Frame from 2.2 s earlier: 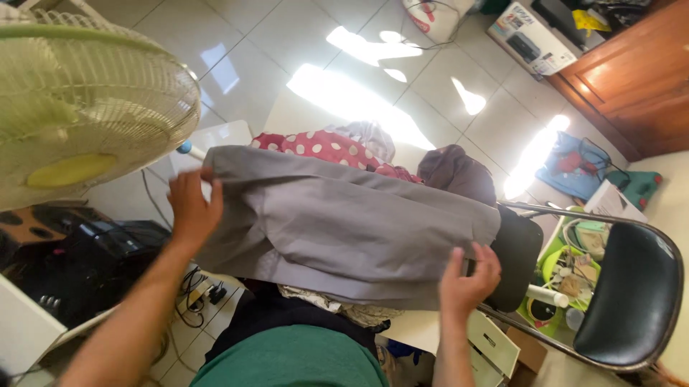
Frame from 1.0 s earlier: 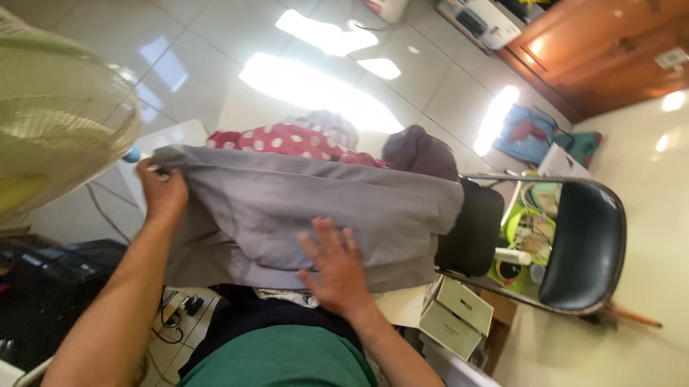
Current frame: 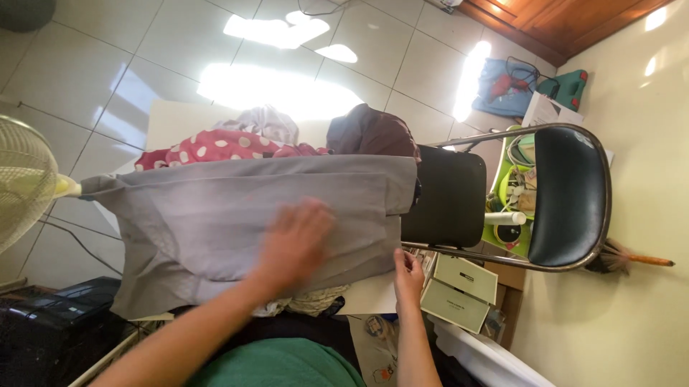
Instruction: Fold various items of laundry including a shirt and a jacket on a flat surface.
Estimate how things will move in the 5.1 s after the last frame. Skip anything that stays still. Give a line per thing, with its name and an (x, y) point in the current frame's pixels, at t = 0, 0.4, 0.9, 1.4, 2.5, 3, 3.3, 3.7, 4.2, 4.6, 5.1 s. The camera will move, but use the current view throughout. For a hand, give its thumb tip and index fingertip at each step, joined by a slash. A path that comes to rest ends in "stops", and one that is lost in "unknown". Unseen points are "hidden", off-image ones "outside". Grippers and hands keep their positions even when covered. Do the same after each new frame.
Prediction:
gray collared shirt: (264, 228) (259, 226) (256, 225) (267, 223) (286, 227) (284, 230) (220, 228) (223, 234) (230, 233) (233, 236) (301, 215)
left hand: (323, 251)/(330, 219) (370, 282)/(382, 226) (360, 200)/(361, 203) (394, 270)/(394, 224) (455, 247)/(445, 196) (407, 217)/(402, 183) (220, 235)/(253, 214) (150, 234)/(180, 218) (159, 257)/(130, 254) (155, 254)/(153, 259) (173, 251)/(147, 241)
right hand: (398, 251)/(401, 252) (407, 255)/(409, 260) (393, 241)/(381, 222) (409, 262)/(401, 222) (424, 227)/(411, 188) (379, 214)/(374, 181) (228, 244)/(241, 197) (160, 261)/(158, 217) (293, 225)/(313, 206) (280, 235)/(290, 215) (366, 226)/(385, 213)

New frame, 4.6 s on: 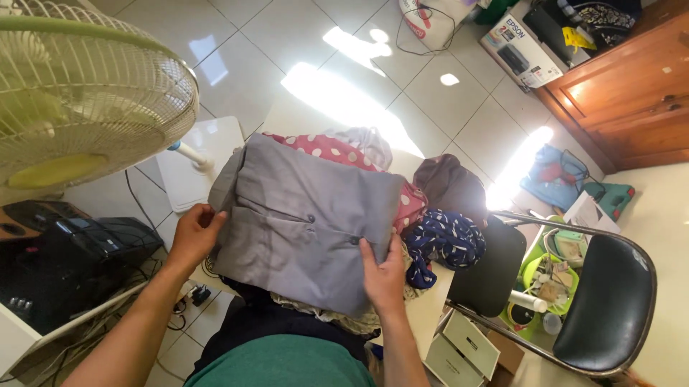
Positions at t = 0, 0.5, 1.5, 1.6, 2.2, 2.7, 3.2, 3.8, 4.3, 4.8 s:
gray collared shirt: (307, 224) (367, 226) (361, 224) (363, 222) (365, 221) (362, 221) (365, 220) (365, 223) (367, 215) (371, 222)
left hand: (224, 214)/(217, 217) (270, 221)/(252, 204) (281, 268)/(282, 257) (280, 263)/(280, 255) (287, 245)/(282, 236) (297, 256)/(303, 254) (285, 246)/(290, 236) (281, 248)/(279, 247) (316, 213)/(301, 210) (322, 178)/(306, 176)
right hand: (363, 241)/(374, 225) (428, 258)/(446, 252) (306, 285)/(315, 254) (314, 281)/(317, 254) (324, 274)/(326, 258) (336, 262)/(339, 253) (321, 270)/(323, 259) (292, 275)/(293, 260) (365, 220)/(376, 206) (359, 217)/(366, 215)

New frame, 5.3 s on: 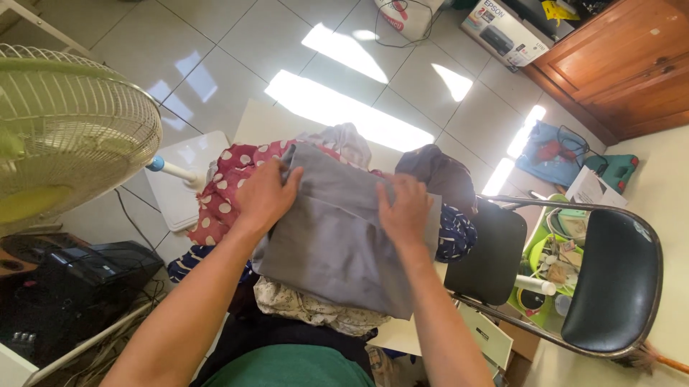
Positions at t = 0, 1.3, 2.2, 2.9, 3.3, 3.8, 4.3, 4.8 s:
gray collared shirt: (344, 228) (351, 216) (347, 224) (339, 212) (302, 211) (312, 217) (332, 191) (343, 233)
left hand: (299, 171)/(283, 170) (350, 259)/(354, 221) (379, 211)/(368, 178) (335, 223)/(349, 200) (257, 204)/(289, 220) (273, 234)/(257, 213) (260, 198)/(303, 191) (262, 235)/(270, 224)
right hand: (378, 186)/(385, 176) (378, 244)/(400, 221) (415, 287)/(419, 283) (344, 286)/(359, 267) (278, 301)/(288, 262) (332, 226)/(355, 215) (319, 267)/(343, 244) (336, 292)/(345, 273)

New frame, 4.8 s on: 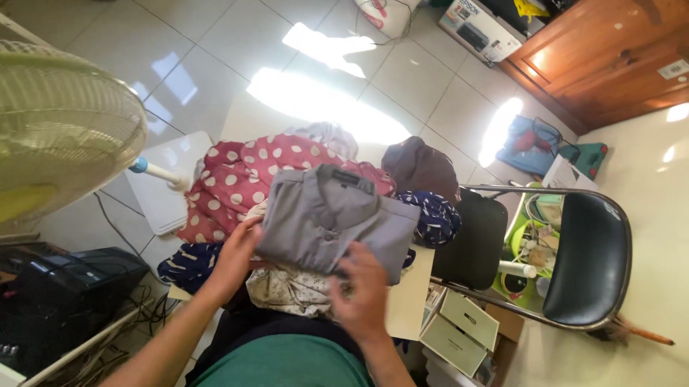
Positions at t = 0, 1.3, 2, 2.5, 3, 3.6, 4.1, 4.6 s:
gray collared shirt: (336, 224) (342, 223) (341, 221) (346, 226) (355, 226) stops
left hand: (256, 230)/(263, 220) (291, 181)/(297, 176) (296, 182)/(285, 160) (286, 238)/(276, 233) (280, 233)/(275, 226) (282, 229)/(272, 217) (290, 189)/(277, 160) (299, 229)/(297, 232)
right hand: (332, 281)/(340, 261) (408, 225)/(408, 224) (414, 212)/(413, 215) (398, 255)/(402, 261) (351, 263)/(328, 245) (328, 253)/(328, 242) (377, 242)/(406, 224) (354, 272)/(345, 272)

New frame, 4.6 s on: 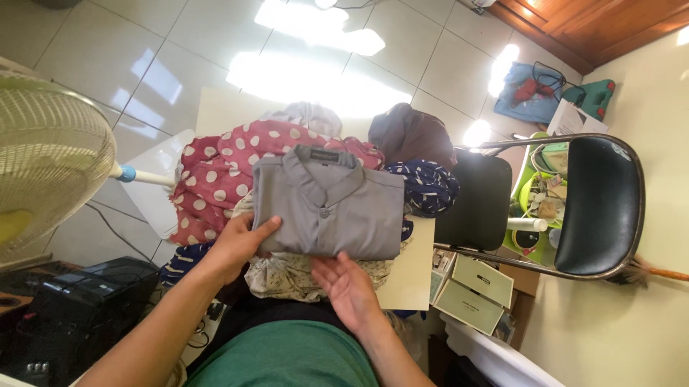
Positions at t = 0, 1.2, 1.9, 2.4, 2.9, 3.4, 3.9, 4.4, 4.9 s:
gray collared shirt: (328, 206) (495, 198) (471, 197) stops
dark brown jacket: (411, 137) (411, 137) (411, 137) (401, 157) (468, 139) (600, 33) (308, 258) (303, 226) (296, 240)
left hand: (277, 220)/(279, 224) (338, 240)/(324, 202) (363, 251)/(366, 202) (332, 260)/(333, 248) (333, 262)/(338, 246) (340, 263)/(342, 243) (243, 197)/(264, 194) (216, 238)/(210, 222) (262, 281)/(258, 263)
right hand: (340, 257)/(331, 257) (513, 212)/(504, 203) (381, 151)/(422, 142) (420, 170)/(428, 169) (564, 113)/(562, 109) outside (409, 233)/(407, 210) (428, 237)/(429, 234) (274, 327)/(313, 263)

